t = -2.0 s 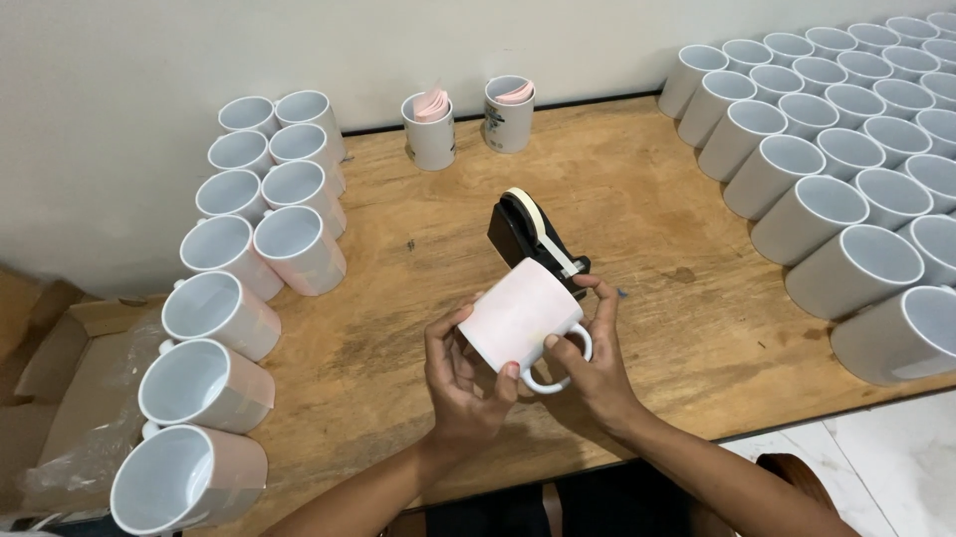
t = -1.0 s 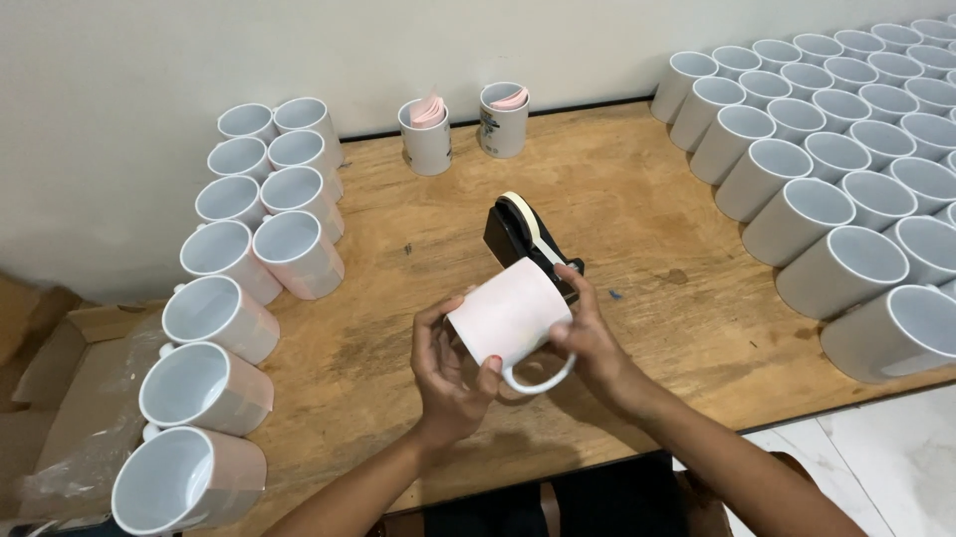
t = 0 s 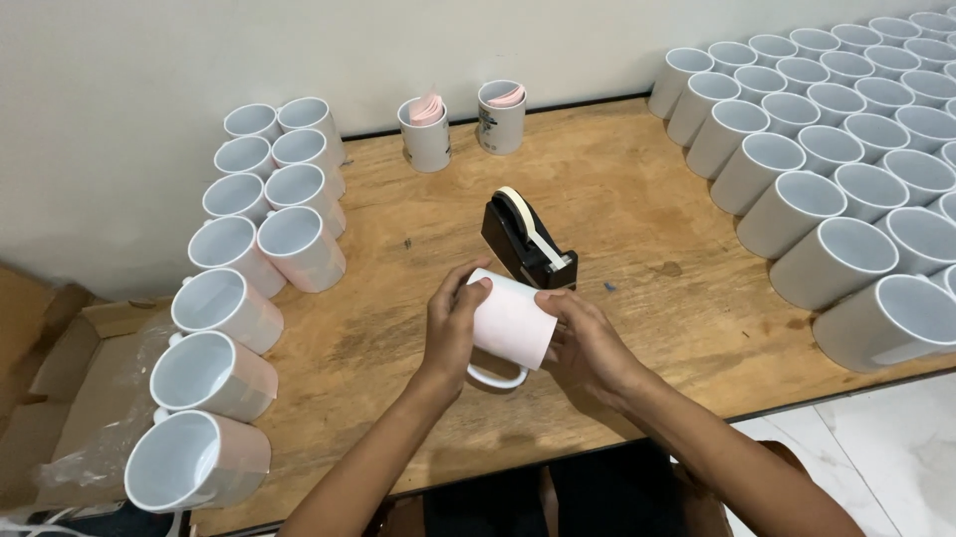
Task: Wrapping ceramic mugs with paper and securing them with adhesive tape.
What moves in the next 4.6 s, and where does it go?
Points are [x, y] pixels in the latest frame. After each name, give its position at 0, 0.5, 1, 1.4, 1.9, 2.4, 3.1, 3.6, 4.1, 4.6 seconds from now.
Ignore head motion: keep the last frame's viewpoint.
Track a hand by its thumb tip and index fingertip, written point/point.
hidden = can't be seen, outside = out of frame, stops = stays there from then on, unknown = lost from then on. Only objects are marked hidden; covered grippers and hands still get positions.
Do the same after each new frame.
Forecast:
white mug wrapped in pink paper: [511, 322] [500, 320] [502, 337] stops
strip of adhesive tape: hidden hidden [550, 257] [561, 256] [571, 272] [529, 319] hidden hidden hidden hidden
left hand: [489, 280]/[492, 258] [491, 267]/[505, 267] [516, 293]/[528, 294] [518, 295]/[530, 298] [518, 298]/[529, 304] stops
right hand: [542, 298]/[528, 305] [561, 279]/[558, 272] [554, 251]/[551, 255] [568, 261]/[578, 239] [578, 281]/[592, 255] [532, 323]/[554, 297] [521, 324]/[553, 299] [509, 320]/[552, 302] [520, 324]/[553, 302] [520, 318]/[558, 301]

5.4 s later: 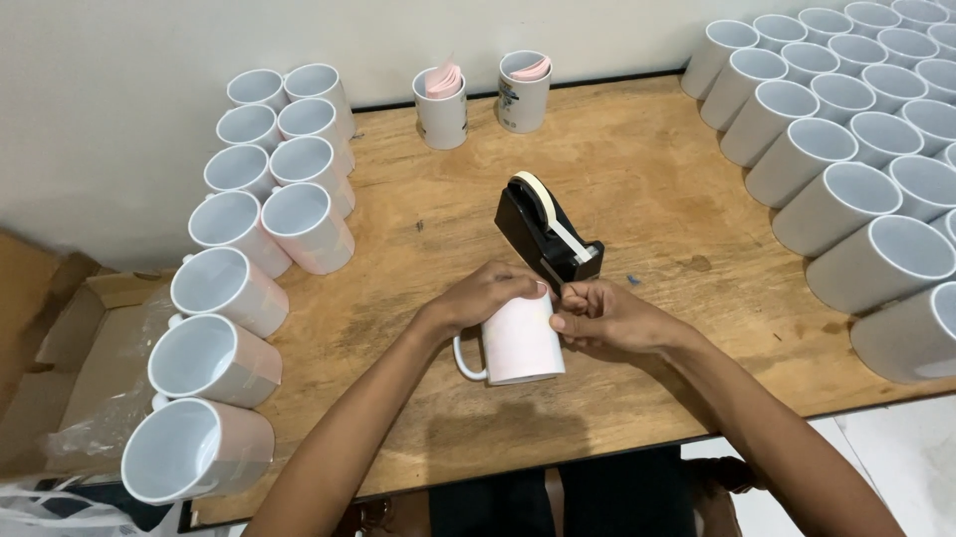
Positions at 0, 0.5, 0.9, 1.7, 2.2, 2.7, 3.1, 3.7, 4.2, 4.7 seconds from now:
white mug wrapped in pink paper: [521, 337] [519, 337] [519, 337] [518, 339] [434, 320] [307, 294] [299, 291] [292, 281] stops
left hand: [545, 289]/[553, 298] [543, 289]/[553, 298] [542, 288]/[548, 299] [539, 296]/[552, 287] [451, 334]/[447, 238] [330, 332]/[314, 304] [322, 331]/[312, 305] [325, 329]/[300, 297] [315, 319]/[302, 291] [310, 317]/[301, 290]
right hand: [547, 323]/[587, 307] [537, 311]/[570, 305] [540, 321]/[569, 307] [545, 300]/[558, 306] [428, 389]/[435, 292] [313, 351]/[347, 283] [289, 351]/[328, 287] [285, 333]/[320, 276] [280, 335]/[306, 263] [273, 339]/[303, 260]

